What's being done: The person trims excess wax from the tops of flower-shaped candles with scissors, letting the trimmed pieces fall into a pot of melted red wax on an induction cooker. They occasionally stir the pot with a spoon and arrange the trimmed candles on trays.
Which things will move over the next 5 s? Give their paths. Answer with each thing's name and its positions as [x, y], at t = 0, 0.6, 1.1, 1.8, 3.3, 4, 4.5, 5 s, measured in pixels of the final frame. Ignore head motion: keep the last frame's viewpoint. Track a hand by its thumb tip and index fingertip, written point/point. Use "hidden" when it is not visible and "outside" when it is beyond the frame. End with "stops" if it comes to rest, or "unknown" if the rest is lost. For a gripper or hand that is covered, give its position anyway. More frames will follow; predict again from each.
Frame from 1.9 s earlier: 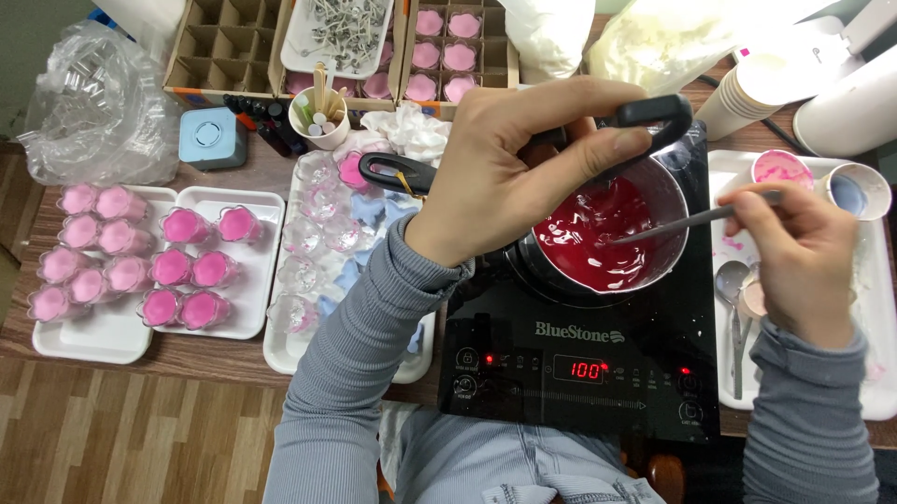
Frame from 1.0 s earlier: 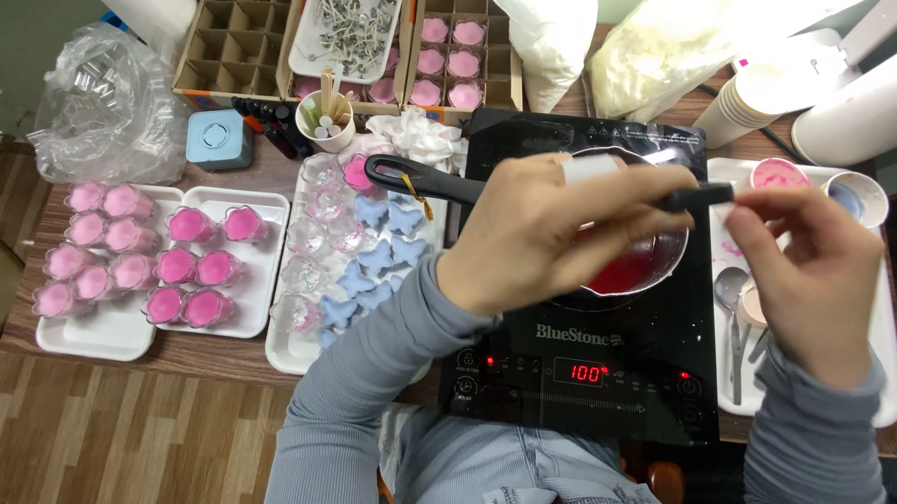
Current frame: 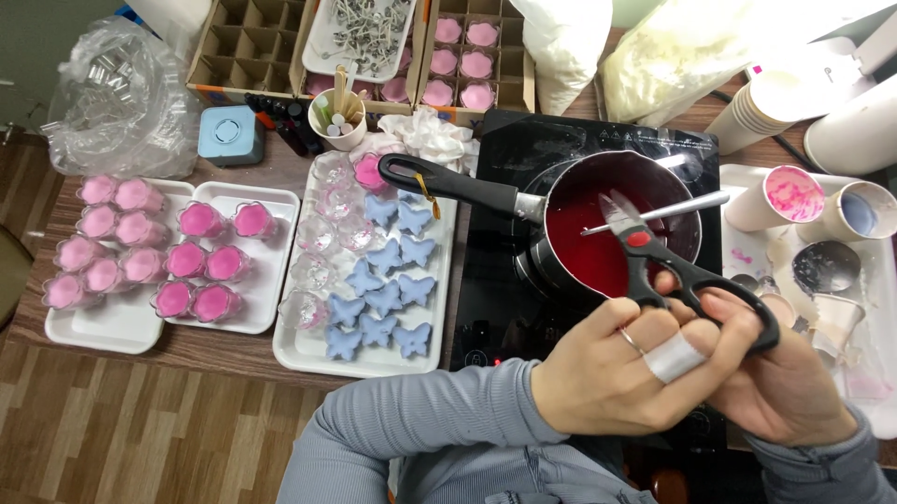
black-handled scissors: [656, 253] [715, 276] [711, 278] [699, 264] [690, 295] [380, 281] [313, 256] [307, 252]
left hand: [714, 349]/[750, 309] [633, 345]/[628, 284] [515, 201]/[511, 175] [546, 172]/[546, 153] [574, 274]/[573, 241] [314, 274]/[299, 253] [270, 241]/[215, 207] [280, 237]/[213, 189]
right hand: [725, 294]/[672, 286] [774, 343]/[758, 296] [752, 342]/[756, 292] [763, 319]/[748, 270] [709, 345]/[705, 336] [396, 316]/[395, 304] [326, 276]/[333, 281] [321, 272]/[331, 280]

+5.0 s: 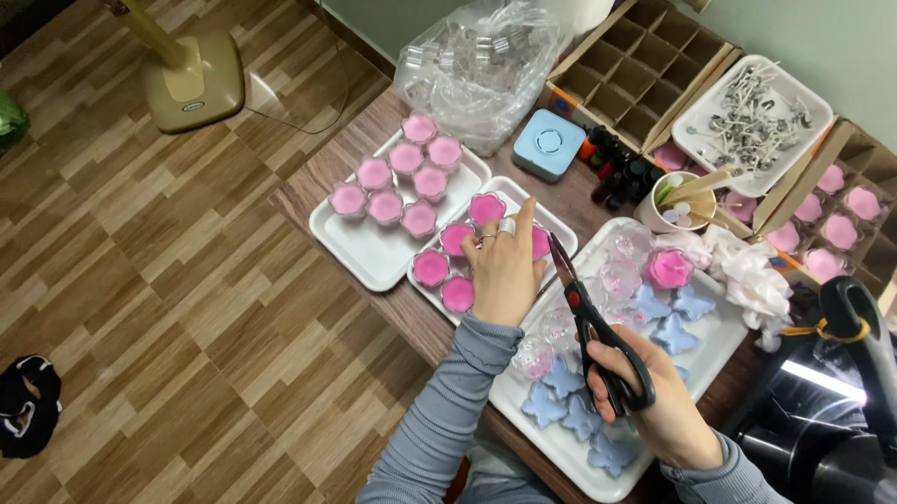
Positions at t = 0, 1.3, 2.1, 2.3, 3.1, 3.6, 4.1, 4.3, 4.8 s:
black-handled scissors: [583, 311] outside outside outside outside outside outside outside outside
clear flower-shaped candle cup: [537, 242] outside outside outside outside outside outside outside outside
bright pink wax piece: [538, 242] outside outside outside outside outside outside outside outside
left hand: [541, 264]/[528, 196] outside outside outside outside outside outside outside outside
right hand: [594, 343]/[584, 348] outside outside outside outside outside outside outside outside

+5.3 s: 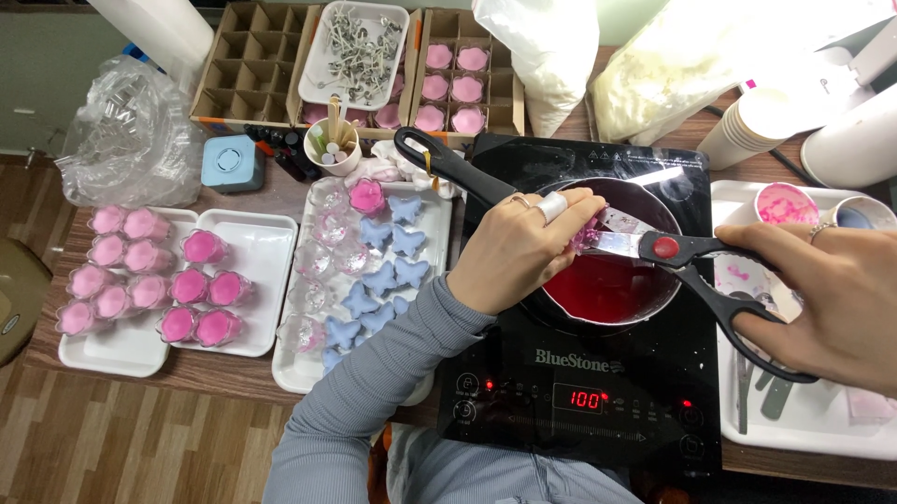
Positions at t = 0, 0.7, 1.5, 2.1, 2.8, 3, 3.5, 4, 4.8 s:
black-handled scissors: [680, 253] [676, 258] [690, 269] [703, 303] [712, 300] [715, 298] [746, 283] [721, 280] [682, 273]
clear flower-shaped candle cup: [583, 231] [586, 231] [568, 226] [563, 207] [557, 204] [559, 210] [573, 208] [587, 208] [584, 220]
bright pink wax piece: [586, 231] [589, 233] [592, 232] [604, 271] hidden hidden hidden hidden hidden
left hand: [571, 252]/[596, 200] [574, 240]/[597, 201] [556, 233]/[585, 197] [548, 234]/[563, 176] [540, 224]/[556, 167] [547, 237]/[560, 175] [559, 231]/[576, 171] [566, 228]/[596, 178] [579, 240]/[600, 185]
right hand: [745, 316]/[730, 241] [732, 314]/[720, 252] [749, 332]/[731, 262] [773, 359]/[744, 298] [782, 347]/[756, 295] [796, 348]/[757, 287] [792, 340]/[792, 280] [783, 343]/[770, 276] [703, 335]/[719, 296]

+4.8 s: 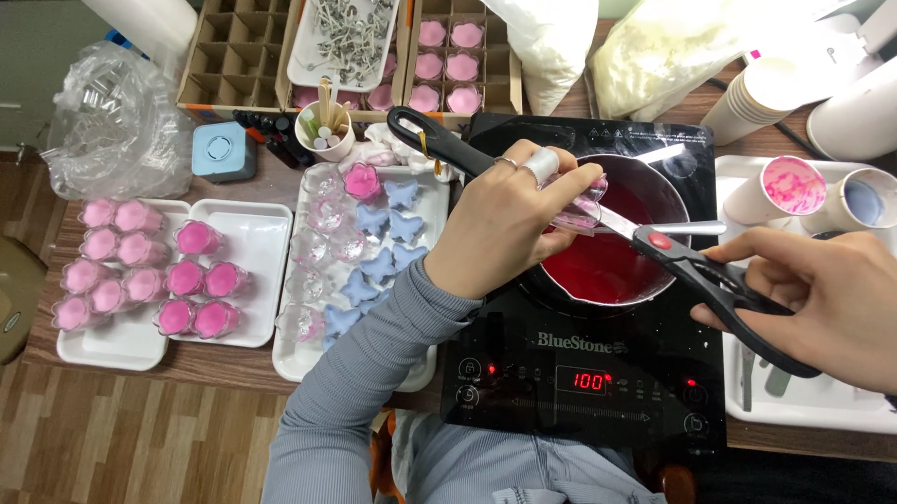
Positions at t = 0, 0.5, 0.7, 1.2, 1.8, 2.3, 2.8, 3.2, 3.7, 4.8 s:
black-handled scissors: [681, 256] [676, 269] [675, 266] [671, 257] [674, 257] [682, 258] [687, 263] [686, 257] [680, 251] [675, 298]
clear flower-shaped candle cup: [580, 204] [574, 217] [574, 213] [571, 201] [575, 194] [578, 193] [575, 193] [574, 200] [545, 188] [541, 183]
left hand: [575, 226]/[596, 167] [562, 240]/[584, 176] [557, 235]/[584, 173] [546, 222]/[569, 166] [568, 221]/[563, 167] [560, 218]/[568, 165] [546, 204]/[557, 174] [557, 228]/[561, 183] [543, 212]/[546, 156] [539, 215]/[536, 148]
right hand: [702, 319]/[719, 279] [700, 324]/[710, 287] [698, 320]/[706, 286] [682, 312]/[690, 277] [686, 310]/[694, 280] [687, 304]/[698, 279] [694, 306]/[711, 283] [691, 299]/[706, 281] [691, 308]/[721, 269] [693, 341]/[708, 329]

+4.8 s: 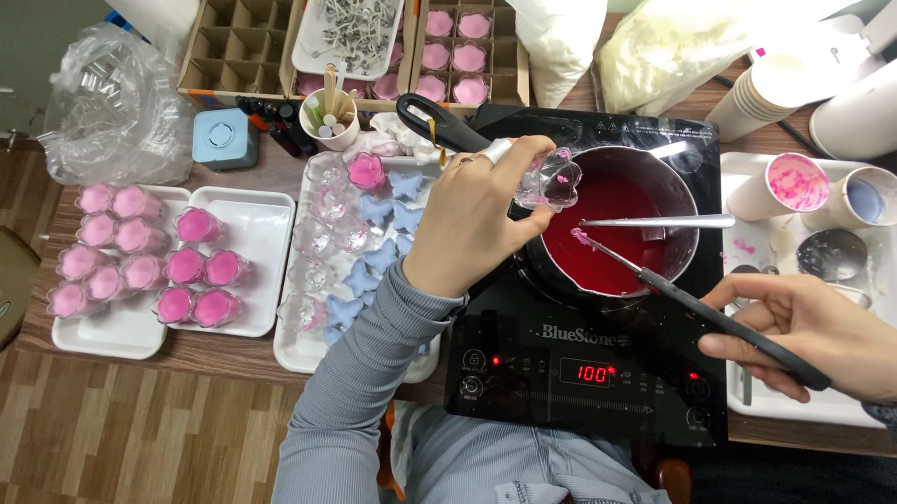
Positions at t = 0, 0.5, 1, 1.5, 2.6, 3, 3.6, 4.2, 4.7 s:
black-handled scissors: [681, 297] [699, 301] [710, 287] [718, 276] [716, 295] [675, 289] [673, 285] [660, 291] [668, 290]
clear flower-shaped candle cup: [551, 179] [557, 183] [571, 230] [573, 250] [567, 190] [584, 203] [590, 206] [579, 210] [575, 213]
left hand: [547, 211]/[546, 143] [553, 211]/[552, 145] [571, 248]/[583, 190] [574, 281]/[588, 199] [554, 205]/[577, 150] [577, 202]/[609, 174] [569, 195]/[595, 182] [562, 238]/[582, 177] [556, 235]/[566, 182]
right hand: [699, 339]/[713, 328] [713, 345]/[727, 329] [753, 325]/[724, 319] [768, 310]/[707, 308] [751, 362]/[708, 325] [699, 355]/[689, 325] [699, 336]/[671, 318] [687, 340]/[662, 322] [688, 343]/[670, 322]

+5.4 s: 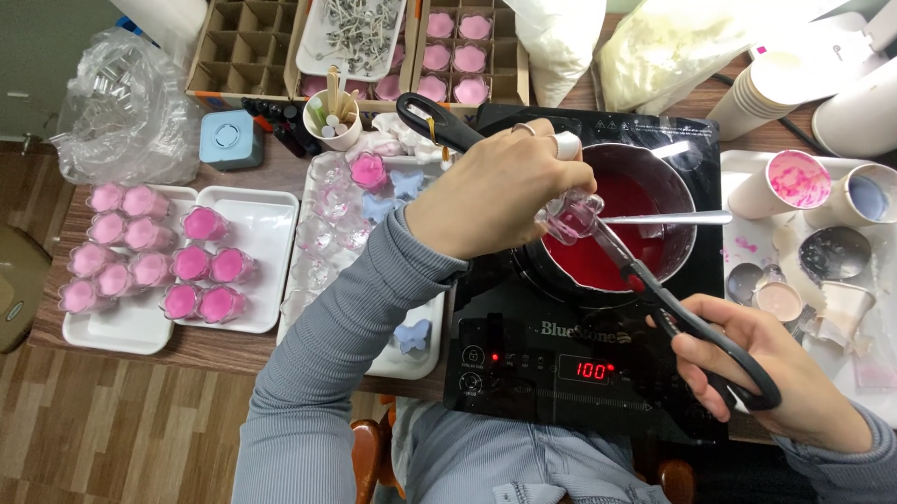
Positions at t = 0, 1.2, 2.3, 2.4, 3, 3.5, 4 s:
black-handled scissors: [655, 290] [681, 303] [685, 273] [687, 278] [672, 261] [686, 274] [684, 263]
clear flower-shaped candle cup: [570, 214] [584, 194] [607, 194] [603, 198] stops
left hand: [542, 223]/[586, 191] [580, 172]/[605, 166] [602, 184]/[623, 172] [601, 184]/[619, 171] [602, 204]/[627, 178] [598, 185]/[622, 175] [602, 186]/[628, 173]
right hand: [676, 338]/[664, 329] [710, 364]/[693, 308] [692, 329]/[696, 273] [702, 334]/[700, 278] [675, 319]/[685, 257] [694, 334]/[708, 276] [688, 321]/[703, 260]

